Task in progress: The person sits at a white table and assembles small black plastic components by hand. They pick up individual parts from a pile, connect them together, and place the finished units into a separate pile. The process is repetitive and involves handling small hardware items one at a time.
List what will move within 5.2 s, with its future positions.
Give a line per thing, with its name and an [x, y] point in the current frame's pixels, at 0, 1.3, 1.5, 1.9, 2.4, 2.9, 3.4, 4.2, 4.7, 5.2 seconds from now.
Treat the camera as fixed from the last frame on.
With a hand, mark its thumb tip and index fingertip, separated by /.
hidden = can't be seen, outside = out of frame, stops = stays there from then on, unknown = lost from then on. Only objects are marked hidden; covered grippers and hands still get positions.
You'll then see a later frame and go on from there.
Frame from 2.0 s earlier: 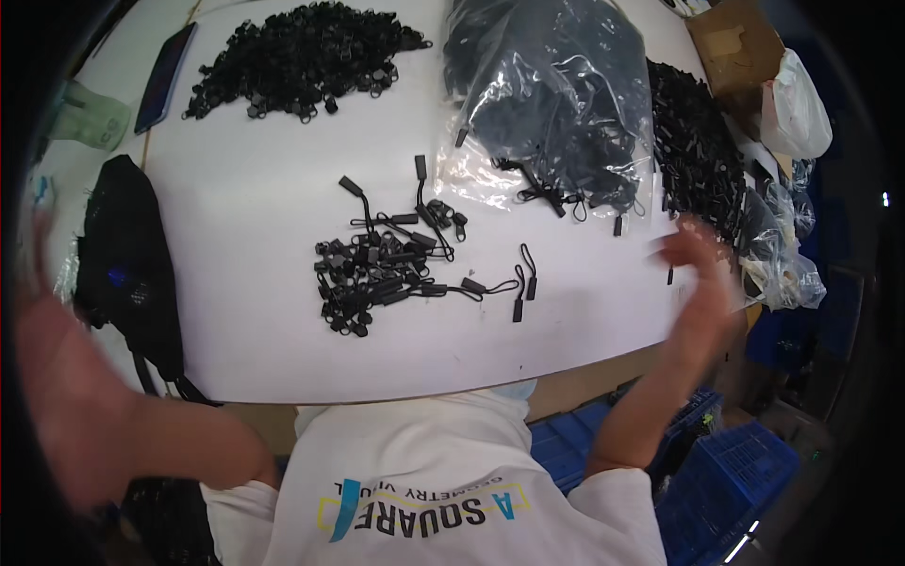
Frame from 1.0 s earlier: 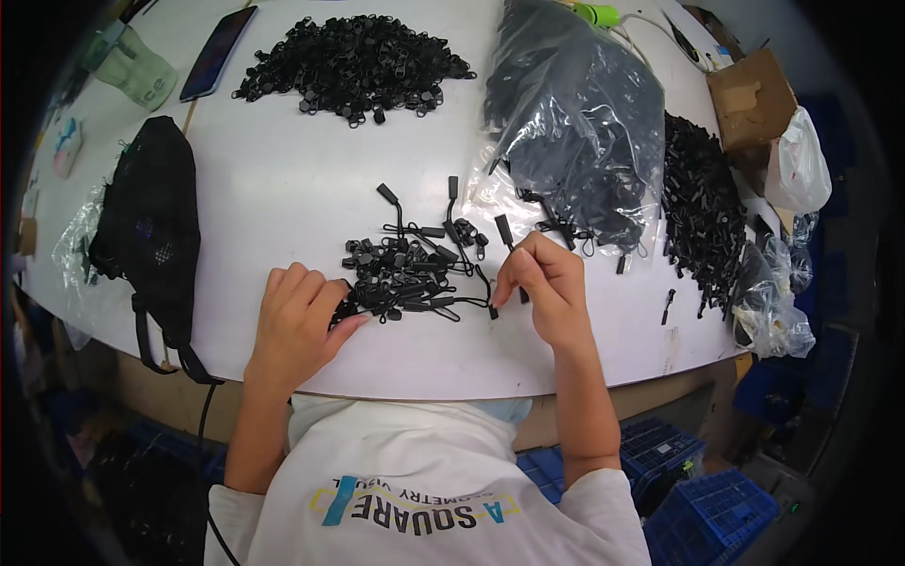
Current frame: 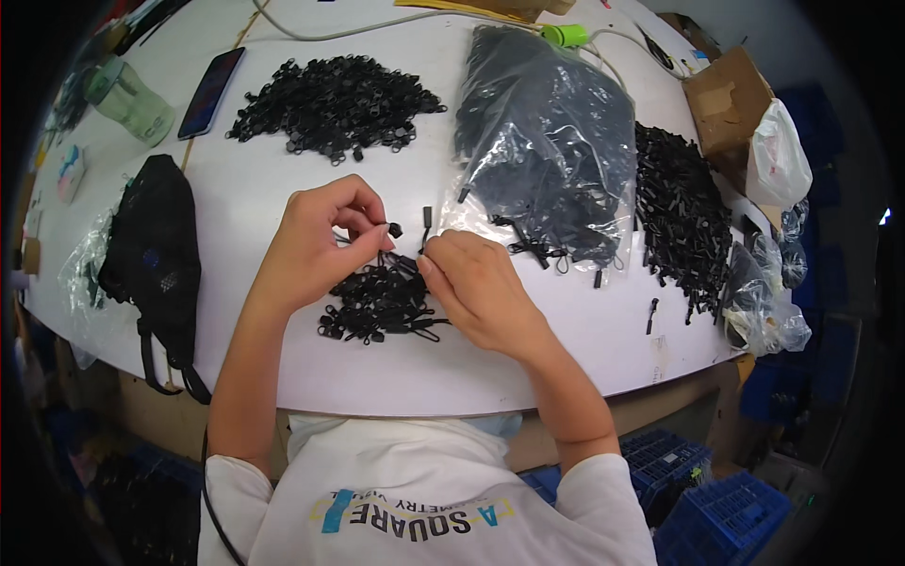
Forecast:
black zipper pull cord: [423, 252] [418, 267] [413, 274] [418, 263] [412, 261] [419, 256] [431, 274] [417, 261] [472, 214] hidden
black zipper slider: [393, 229] [418, 257] [416, 259] [421, 254] [401, 257] [419, 256] [439, 254] [436, 253] [448, 211] hidden
left hand: [383, 230]/[376, 225] [413, 261]/[405, 282] [409, 251]/[411, 260] [410, 257]/[421, 245] [392, 259]/[403, 251] [401, 258]/[413, 245] [431, 305]/[425, 280] [399, 273]/[391, 270] [340, 204]/[326, 223] [285, 168]/[296, 193]
right hand: [423, 265]/[437, 267] [414, 279]/[424, 270] [418, 287]/[435, 284] [416, 274]/[432, 271] [404, 275]/[420, 270] [413, 269]/[428, 267] [419, 281]/[440, 285] [412, 286]/[431, 290] [491, 232]/[491, 236] [414, 290]/[452, 273]

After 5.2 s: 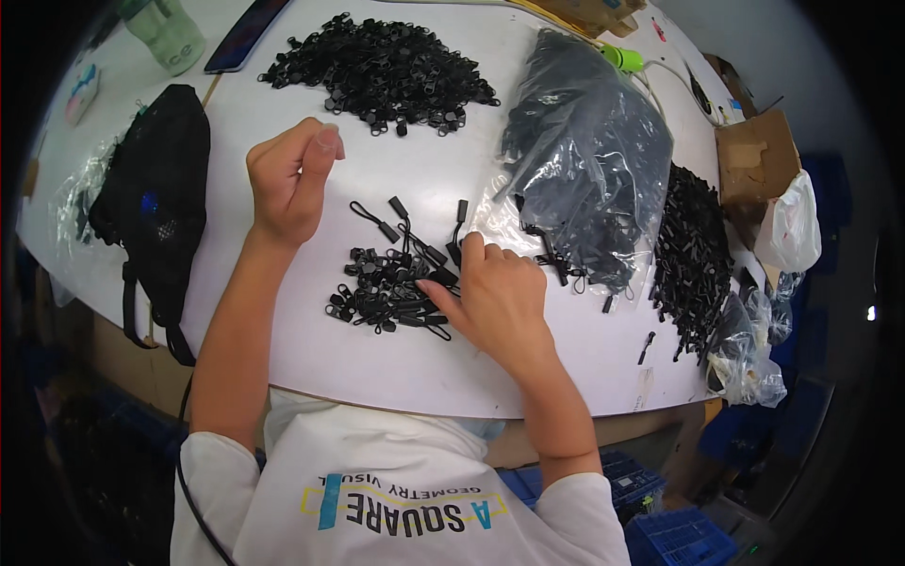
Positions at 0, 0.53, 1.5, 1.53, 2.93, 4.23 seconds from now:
black zipper pull cord: [461, 216] [461, 216] [460, 212] [459, 213] [442, 247] [452, 261]
left hand: [329, 126]/[332, 155] [390, 201]/[369, 197] [377, 260]/[385, 245] [378, 261]/[386, 245] [418, 242]/[404, 243] [449, 244]/[432, 256]
right hand: [430, 281]/[473, 271] [444, 278]/[465, 290] [461, 254]/[457, 234] [462, 254]/[459, 238] [453, 271]/[449, 251] [443, 271]/[457, 259]

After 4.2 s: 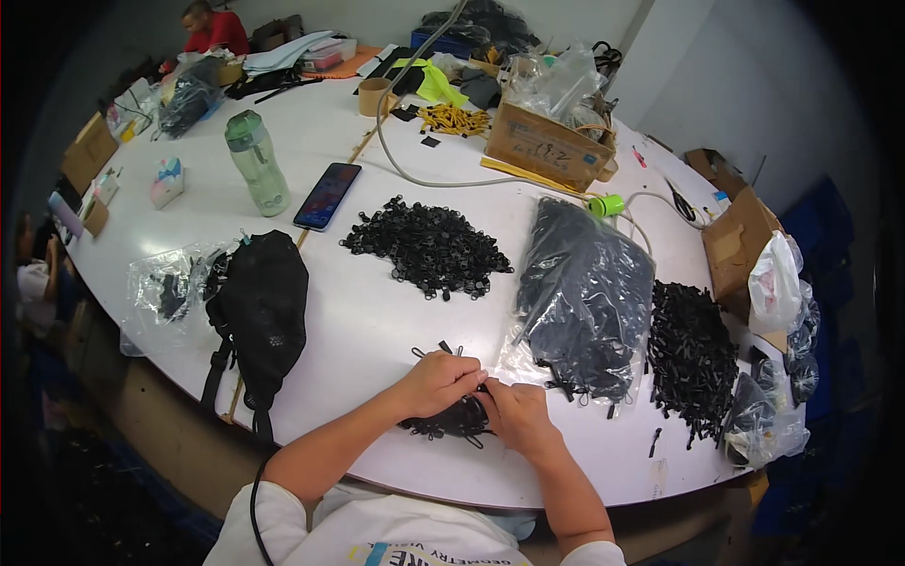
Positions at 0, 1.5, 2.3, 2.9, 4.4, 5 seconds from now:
left hand: [480, 375]/[468, 385] [471, 384]/[483, 372] [469, 373]/[466, 368] [471, 371]/[473, 364] [393, 288]/[402, 309] [405, 292]/[406, 311]
right hand: [476, 395]/[486, 385] [476, 388]/[487, 390] [471, 391]/[485, 394] [471, 396]/[483, 401] [425, 369]/[450, 352] [447, 378]/[467, 358]

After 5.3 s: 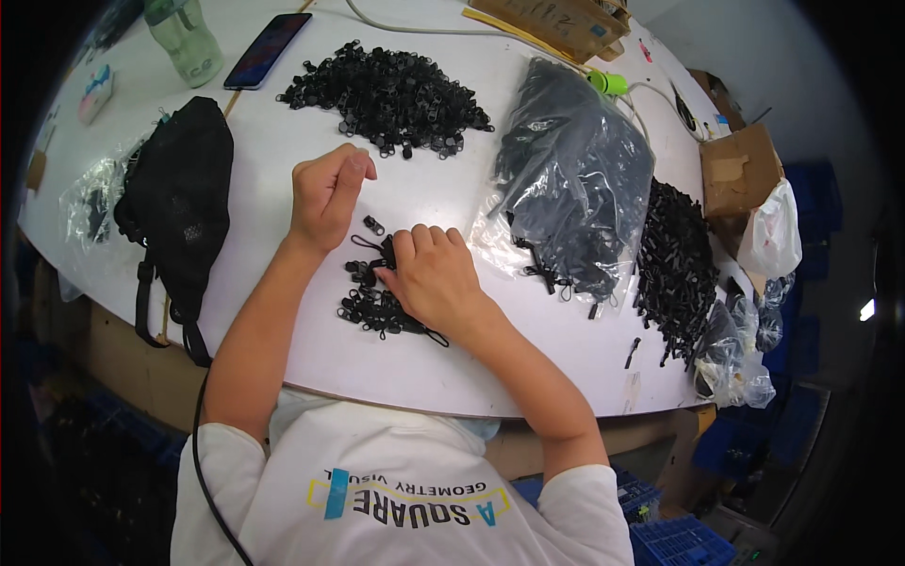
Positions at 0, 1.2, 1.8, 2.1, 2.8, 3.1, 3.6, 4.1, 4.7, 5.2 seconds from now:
black zipper pull cord: hidden [499, 229] [520, 258] [521, 249] [434, 260] [449, 251] [440, 259] [434, 257] [428, 250] [408, 251]
black zipper slider: hidden hidden [374, 219] [372, 228] [421, 247] [426, 252] [431, 256] [429, 256] [424, 249] hidden
left hand: [358, 151]/[367, 178] [385, 171]/[378, 191] [364, 242]/[376, 219] [359, 237]/[367, 222] [416, 249]/[415, 244] [414, 246]/[412, 244] [425, 250]/[414, 251] [425, 248]/[414, 248] [424, 233]/[415, 257] [418, 226]/[424, 232]
right hand: [382, 273]/[406, 252] [511, 216]/[503, 246] [504, 263]/[504, 235] [499, 241]/[487, 261] [434, 270]/[448, 276] [443, 260]/[459, 256] [437, 265]/[453, 269] [441, 281]/[446, 279] [420, 266]/[437, 263] [406, 272]/[425, 263]

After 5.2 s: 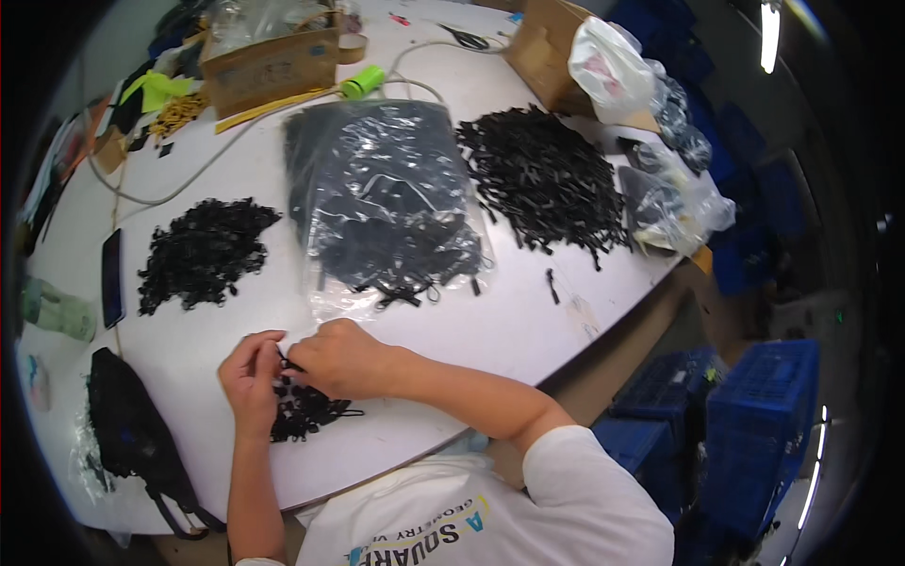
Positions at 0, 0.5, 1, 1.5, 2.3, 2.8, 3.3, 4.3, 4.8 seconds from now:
black zipper pull cord: [287, 362] [328, 345] [332, 333] [323, 349] [303, 365] [415, 309] hidden hidden hidden
left hand: [277, 341]/[287, 342] [311, 361]/[314, 339] [322, 350]/[320, 328] [308, 350]/[305, 342] [297, 360]/[292, 365] [238, 338]/[242, 348] [243, 395]/[216, 354] [294, 451]/[275, 439] [296, 443]/[286, 435]
right hand: [300, 377]/[308, 361] [326, 353]/[330, 349] [337, 338]/[339, 334] [327, 353]/[333, 348] [310, 368]/[327, 364] [418, 311]/[437, 299] [361, 389]/[368, 347] [328, 343]/[364, 345] [306, 352]/[329, 364]

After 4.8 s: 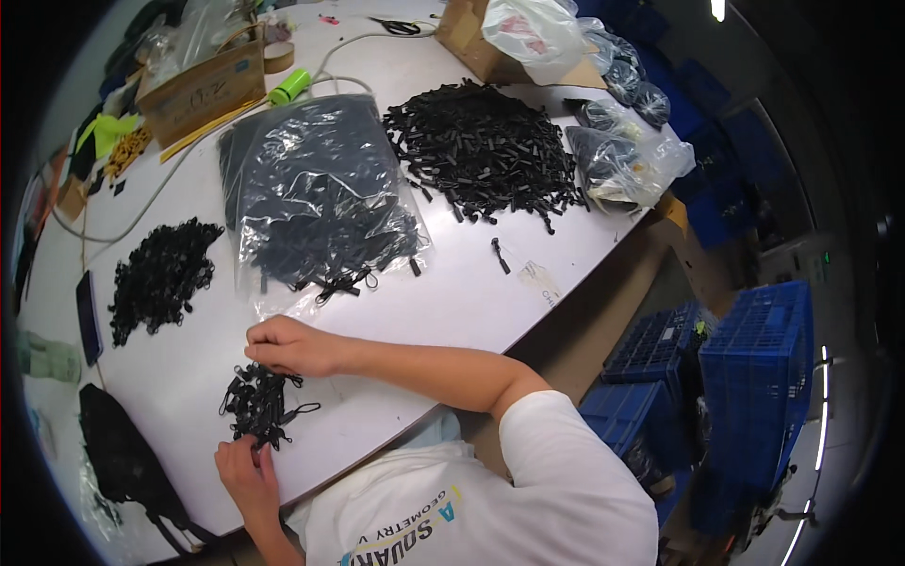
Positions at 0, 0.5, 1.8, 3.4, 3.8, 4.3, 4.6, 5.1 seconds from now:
black zipper pull cord: [269, 359] [264, 358] [293, 315] [290, 339] [292, 354] [276, 337] stops
black zipper slider: [256, 446] hidden [247, 323] [269, 326] stops
left hand: [265, 449]/[254, 443] [250, 453]/[245, 449] [251, 331]/[240, 332] [276, 340]/[265, 347] [270, 337]/[262, 344] [269, 340]/[259, 346] [266, 338]/[259, 343] [265, 334]/[260, 336]
right hand: [248, 356]/[272, 365] [267, 369]/[255, 358] [295, 321]/[294, 324] [289, 355]/[288, 337] [289, 368]/[302, 357] [284, 363]/[298, 353] [287, 363]/[289, 355] [292, 356]/[288, 346]

